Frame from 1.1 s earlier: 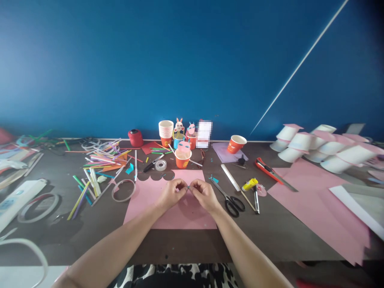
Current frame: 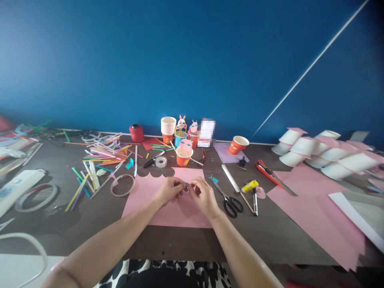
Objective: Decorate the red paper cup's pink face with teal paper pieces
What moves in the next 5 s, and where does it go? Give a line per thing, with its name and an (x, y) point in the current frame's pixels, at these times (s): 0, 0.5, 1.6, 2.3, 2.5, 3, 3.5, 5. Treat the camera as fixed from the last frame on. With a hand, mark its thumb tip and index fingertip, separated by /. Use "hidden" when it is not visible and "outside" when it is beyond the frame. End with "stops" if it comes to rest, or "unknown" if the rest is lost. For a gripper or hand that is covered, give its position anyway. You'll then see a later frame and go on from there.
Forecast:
left hand: (186, 184)/(187, 189) (186, 184)/(186, 190) (185, 186)/(185, 191) (186, 186)/(185, 192) (185, 186)/(184, 192) (185, 187)/(183, 193) stops
right hand: (191, 186)/(188, 186) (190, 189)/(187, 188) (189, 190)/(186, 190) (189, 190)/(185, 190) (189, 190)/(186, 190) (188, 191)/(185, 191) (187, 192)/(185, 193) (187, 192)/(186, 194)

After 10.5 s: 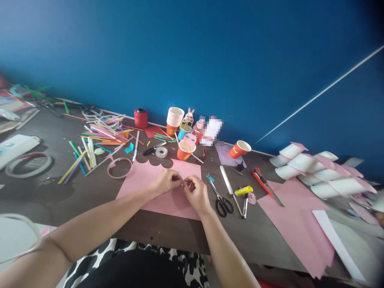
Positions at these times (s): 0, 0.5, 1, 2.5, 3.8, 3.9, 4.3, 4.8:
right hand: (186, 184)/(185, 183) (185, 184)/(186, 184) (186, 185)/(185, 186) (183, 187)/(180, 188) (188, 183)/(187, 175) (185, 184)/(183, 178) (186, 182)/(185, 181) (190, 179)/(188, 181)

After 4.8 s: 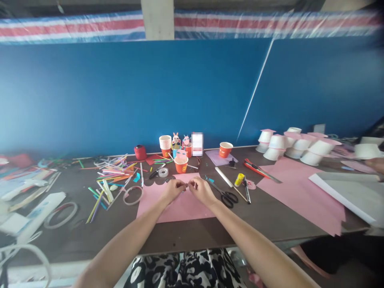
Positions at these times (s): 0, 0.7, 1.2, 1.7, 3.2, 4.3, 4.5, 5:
small teal paper piece: (187, 185) (185, 190) (186, 195) (190, 183) (194, 158) stops
left hand: (185, 186)/(188, 187) (183, 192)/(183, 196) (186, 195)/(185, 200) (191, 183)/(190, 187) (190, 161)/(189, 161) stops
right hand: (191, 184)/(190, 186) (188, 190)/(187, 194) (189, 196)/(188, 199) (194, 181)/(193, 183) (197, 155)/(198, 158) (192, 156)/(194, 158) (192, 156)/(194, 157) (191, 156)/(193, 154)

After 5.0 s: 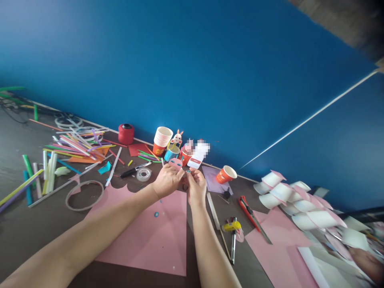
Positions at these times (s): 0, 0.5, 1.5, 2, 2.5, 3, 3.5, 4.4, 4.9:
small teal paper piece: (188, 172) (185, 171) (186, 176) (185, 179) (187, 182) (189, 186) (190, 189) stops
small teal paper piece: (156, 214) (156, 214) (156, 214) (156, 214) (156, 214) (158, 215) (158, 199) (154, 207) (155, 208)
left hand: (182, 176)/(180, 176) (181, 176)/(181, 176) (184, 176)/(188, 169) (186, 173)/(188, 171) (155, 219)/(158, 210) (155, 218)/(156, 219) (160, 202)/(158, 197) (150, 209)/(158, 195) (151, 211)/(159, 196)
right hand: (188, 172)/(191, 169) (188, 170)/(187, 170) (187, 175)/(187, 174) (187, 179)/(187, 175) (190, 178)/(188, 179) (202, 180)/(198, 179) (164, 203)/(160, 201) (159, 210)/(155, 210) (160, 211)/(157, 212)

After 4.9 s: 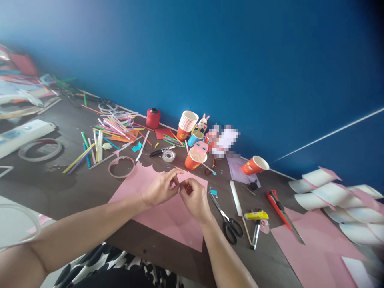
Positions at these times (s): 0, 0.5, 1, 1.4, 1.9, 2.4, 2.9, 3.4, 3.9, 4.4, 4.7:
left hand: (177, 186)/(185, 174) (176, 187)/(186, 174) (181, 180)/(178, 168) (180, 183)/(180, 168) (179, 185)/(182, 167) (178, 186)/(182, 168) (177, 186)/(182, 169) (179, 185)/(181, 169) (177, 184)/(180, 164) (180, 184)/(186, 164) (182, 183)/(180, 159)
right hand: (184, 188)/(181, 188) (183, 185)/(182, 188) (185, 186)/(178, 182) (186, 184)/(183, 180) (184, 186)/(183, 186) (183, 190)/(181, 188) (183, 191)/(181, 189) (183, 189)/(180, 189) (184, 187)/(182, 188) (184, 183)/(185, 188) (184, 183)/(185, 187)

